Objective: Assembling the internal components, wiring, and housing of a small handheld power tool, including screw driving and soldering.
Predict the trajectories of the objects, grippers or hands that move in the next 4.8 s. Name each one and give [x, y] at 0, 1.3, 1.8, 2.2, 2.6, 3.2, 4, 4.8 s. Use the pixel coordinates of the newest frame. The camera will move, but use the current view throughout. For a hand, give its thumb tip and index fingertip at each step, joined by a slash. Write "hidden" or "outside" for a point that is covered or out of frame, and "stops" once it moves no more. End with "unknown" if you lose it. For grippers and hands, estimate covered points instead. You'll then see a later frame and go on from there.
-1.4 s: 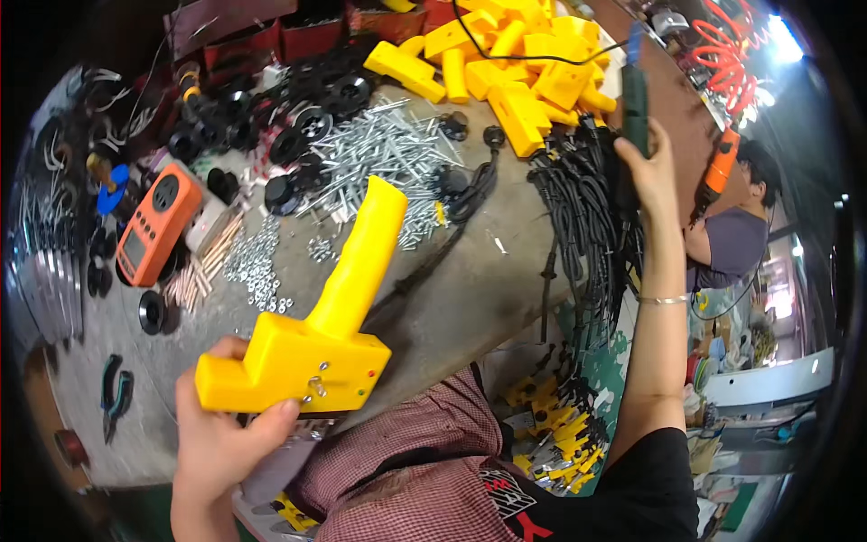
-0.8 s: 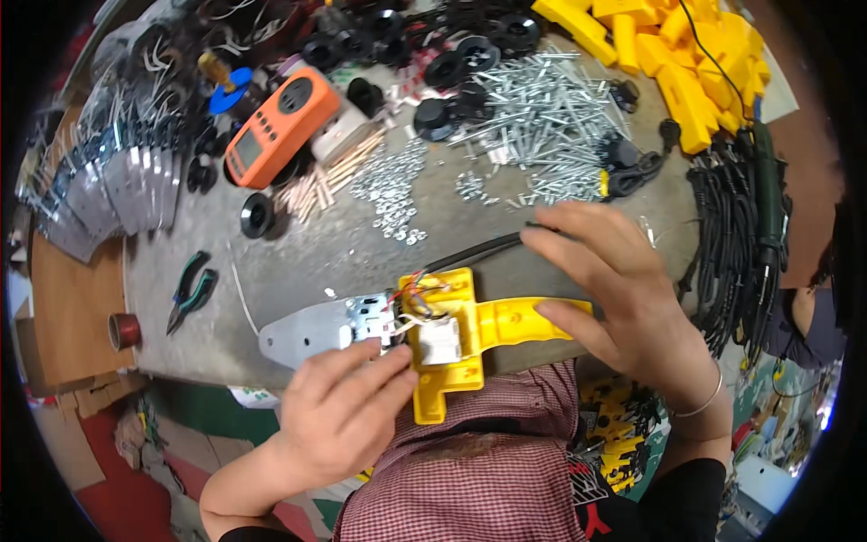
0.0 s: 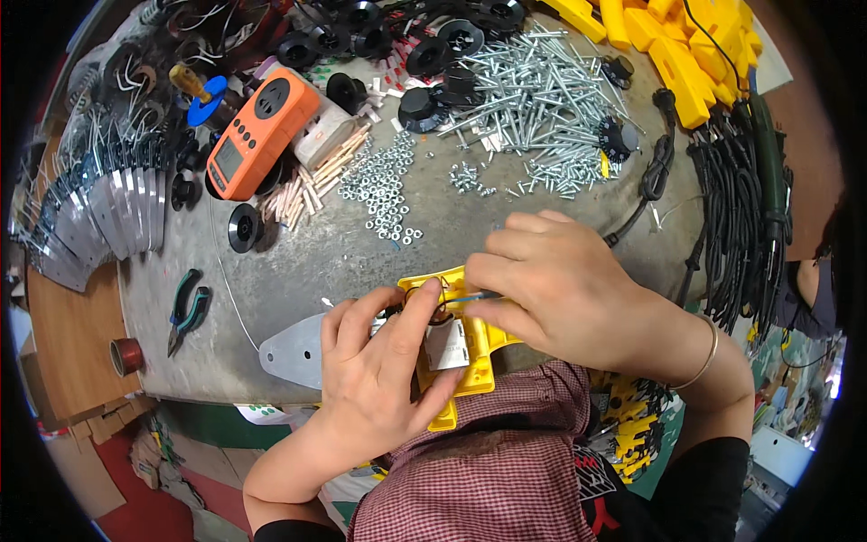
black power cord: [637, 214] [642, 229] [642, 229] [643, 226] [640, 283] [631, 297] [632, 301] [660, 301]
left hand: [441, 370]/[435, 286] [451, 373]/[399, 267] [430, 375]/[419, 260] [430, 373]/[414, 258] [460, 375]/[457, 282] [467, 380]/[477, 343] [464, 356]/[454, 337] [463, 376]/[468, 335]
right hand: [490, 311]/[488, 281] [473, 341]/[456, 308] [480, 351]/[456, 318] [530, 327]/[474, 276] [620, 293]/[613, 259] [617, 315]/[621, 297] [608, 327]/[606, 289] [484, 330]/[513, 346]

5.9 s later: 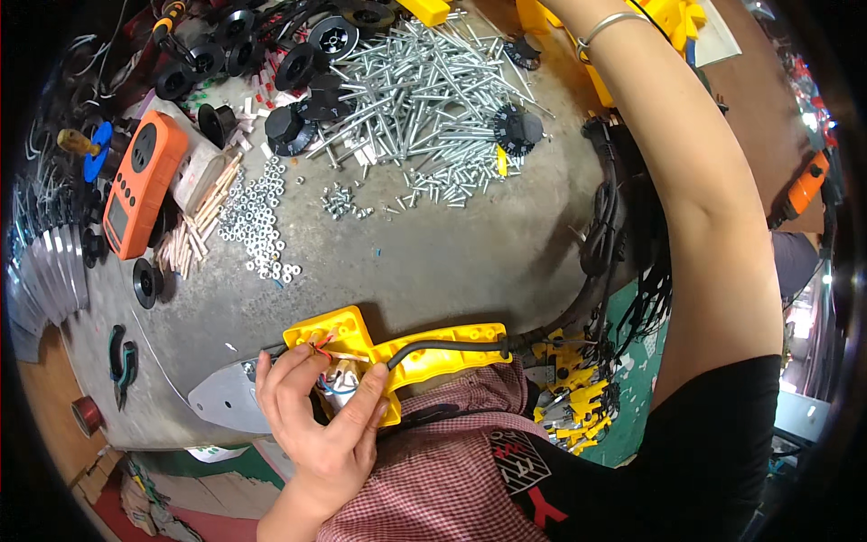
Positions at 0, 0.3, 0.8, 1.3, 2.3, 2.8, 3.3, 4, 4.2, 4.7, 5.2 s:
yellow tool body with metal heating plate: [341, 366] [345, 354] [346, 345] [344, 357] [306, 376] [307, 431] [324, 380] [308, 343] [306, 333] [308, 366] [298, 397]
yellow housing cover half: hidden hidden [656, 333] [504, 405] [376, 364] [353, 454] [359, 427] [354, 369] [348, 355] [354, 365] [350, 368]
left hand: [375, 404]/[382, 371] [377, 394]/[384, 363] [384, 383]/[383, 354] [379, 381]/[380, 352] [330, 402]/[344, 383] [353, 493]/[236, 433] [326, 449]/[261, 390] [334, 397]/[285, 397] [332, 401]/[286, 399] [303, 411]/[319, 396] [385, 209]/[380, 204]
right hand: outside outside [525, 314]/[524, 259] [458, 357]/[464, 295] [416, 352]/[450, 310] [432, 394]/[461, 351] [418, 419]/[462, 355] [337, 294]/[442, 306] [351, 304]/[433, 292] [443, 361]/[455, 310] [462, 186]/[452, 173]

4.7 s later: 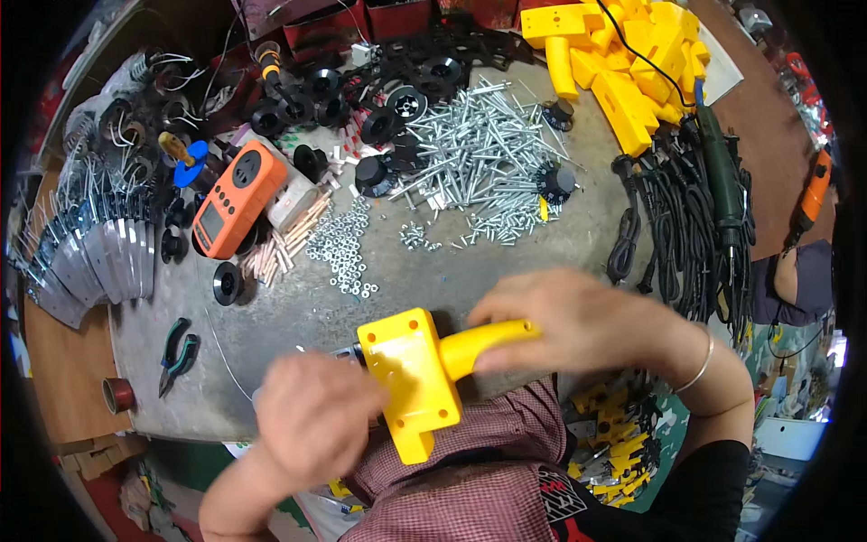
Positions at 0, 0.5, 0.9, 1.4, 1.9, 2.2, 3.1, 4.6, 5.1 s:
yellow tool body with metal heating plate: [373, 366] [360, 393] stops
left hand: [361, 408]/[380, 391] [443, 247]/[440, 241] [361, 354]/[357, 341] [380, 343]/[367, 333] [380, 342]/[365, 331] [386, 344]/[365, 332] [438, 207]/[443, 194] [398, 433]/[391, 408] [470, 239]/[467, 234]
right hand: [490, 364]/[500, 328] [505, 230]/[497, 218] [505, 231]/[506, 225] [444, 322]/[426, 311] [445, 339]/[440, 322] [459, 424]/[449, 410] [469, 430]/[460, 416] [518, 230]/[509, 215] [546, 356]/[541, 346]

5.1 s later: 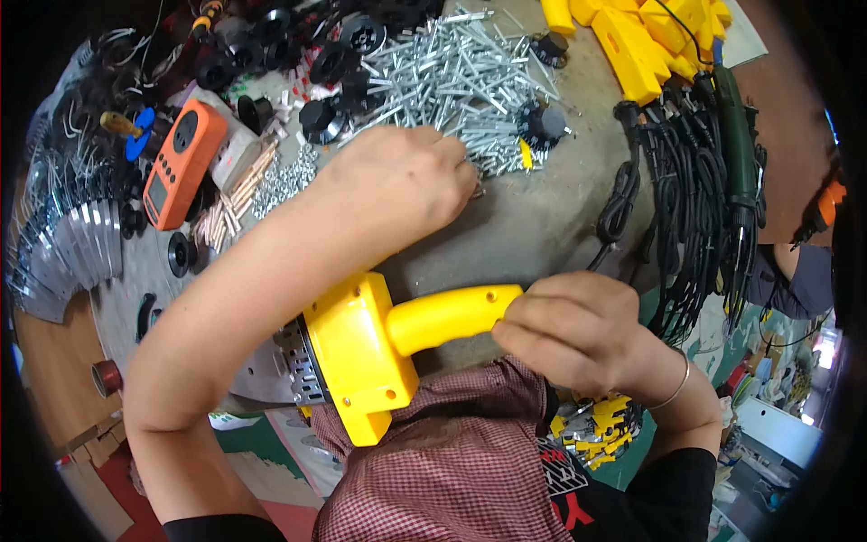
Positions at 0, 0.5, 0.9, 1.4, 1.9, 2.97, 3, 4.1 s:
yellow tool body with metal heating plate: [312, 359] [312, 359] [312, 359] [312, 359] [322, 389] [358, 378] [358, 381] [320, 350]
yellow housing cover half: [362, 346] [362, 346] [362, 346] [362, 346] [371, 355] [415, 347] [417, 348] [353, 346]
long silver bolt: hidden hidden [513, 45] [449, 356] [443, 381] hidden hidden hidden
long silver bolt: hidden hidden hidden [272, 264] [369, 273] hidden hidden hidden
left hand: [438, 194]/[433, 189] [475, 326]/[489, 303] [364, 122]/[368, 106] [289, 248]/[294, 235] [353, 264]/[365, 219] [406, 310]/[403, 289] [408, 311]/[406, 290] [352, 397]/[288, 310]
right hand: [517, 339]/[510, 332] [500, 117]/[510, 110] [507, 58]/[511, 55] [502, 378]/[492, 364] [487, 382]/[480, 380] [460, 387]/[454, 364] [461, 395]/[451, 370] [729, 148]/[747, 127]

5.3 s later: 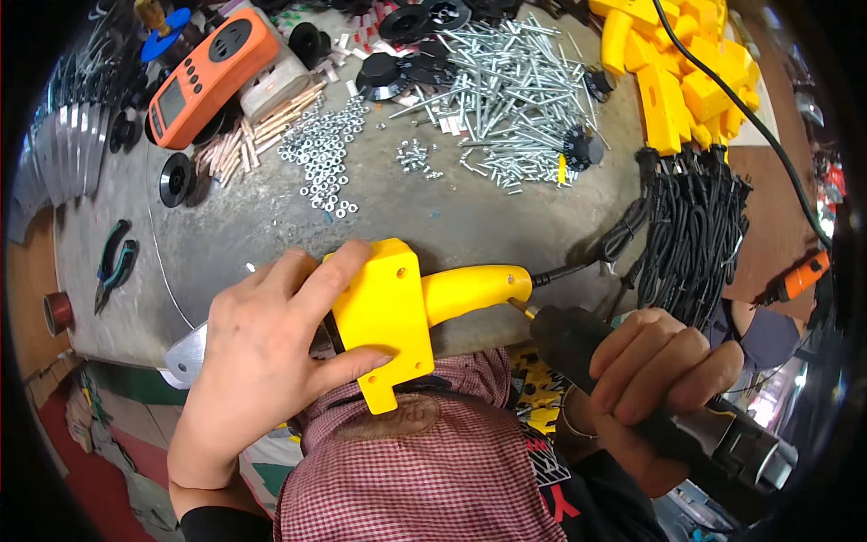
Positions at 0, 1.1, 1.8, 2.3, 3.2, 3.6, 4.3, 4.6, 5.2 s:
yellow tool body with metal heating plate: [341, 329] [348, 328] [228, 340] [247, 328] [230, 333] [240, 315] [326, 329] stops
green electric screwdriver: [643, 393] [666, 338] [619, 355] [572, 352] [599, 438] [527, 484] [634, 430] [664, 257] [598, 241]
yellow housing cover half: [386, 312] [390, 310] [398, 307] [405, 322] [392, 314] [389, 321] [376, 319] stops
long silver bolt: hidden hidden hidden hidden [413, 359] [418, 357] [427, 353] stops
left hand: [380, 364]/[352, 251] [385, 360]/[363, 252] [392, 346]/[363, 257] [409, 341]/[371, 259] [395, 334]/[352, 273] [400, 337]/[362, 262] [338, 282]/[318, 229] [311, 215]/[310, 206] [299, 313]/[293, 313]
right hand: [643, 464]/[685, 396] [659, 477]/[696, 337] outside/[632, 418] outside outside/[569, 530] outside unknown

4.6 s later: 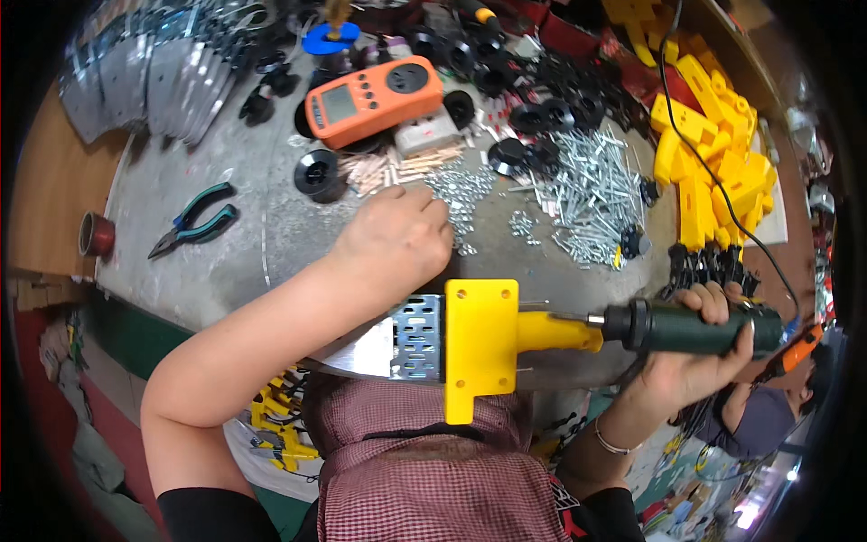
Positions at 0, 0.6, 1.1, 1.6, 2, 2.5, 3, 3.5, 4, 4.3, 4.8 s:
green electric screwdriver: [684, 328] [636, 313] [661, 317] [641, 311] [637, 308] [627, 304] [625, 305] [623, 315] [647, 330] [647, 366] [625, 374]
yellow housing cover half: [481, 337] [476, 337] [479, 339] [474, 338] [477, 339] [474, 341] [472, 341] [473, 348] [461, 335] stops
left hand: [427, 246]/[427, 239] [403, 324]/[404, 320] [418, 323]/[418, 324] [414, 318]/[413, 318] [414, 316]/[413, 317] [410, 321]/[410, 316] [407, 313]/[411, 301] [413, 330]/[422, 316] [399, 206]/[407, 197] [401, 185]/[404, 185] [398, 377]/[395, 375]
right hand: [750, 331]/[737, 289] [701, 303]/[682, 276] [714, 303]/[696, 277] [703, 297]/[682, 275] [696, 288]/[674, 273] [684, 275]/[660, 271] [685, 275]/[658, 275] [681, 278]/[655, 275] [709, 310]/[688, 284] [709, 348]/[692, 321] [689, 357]/[670, 335]

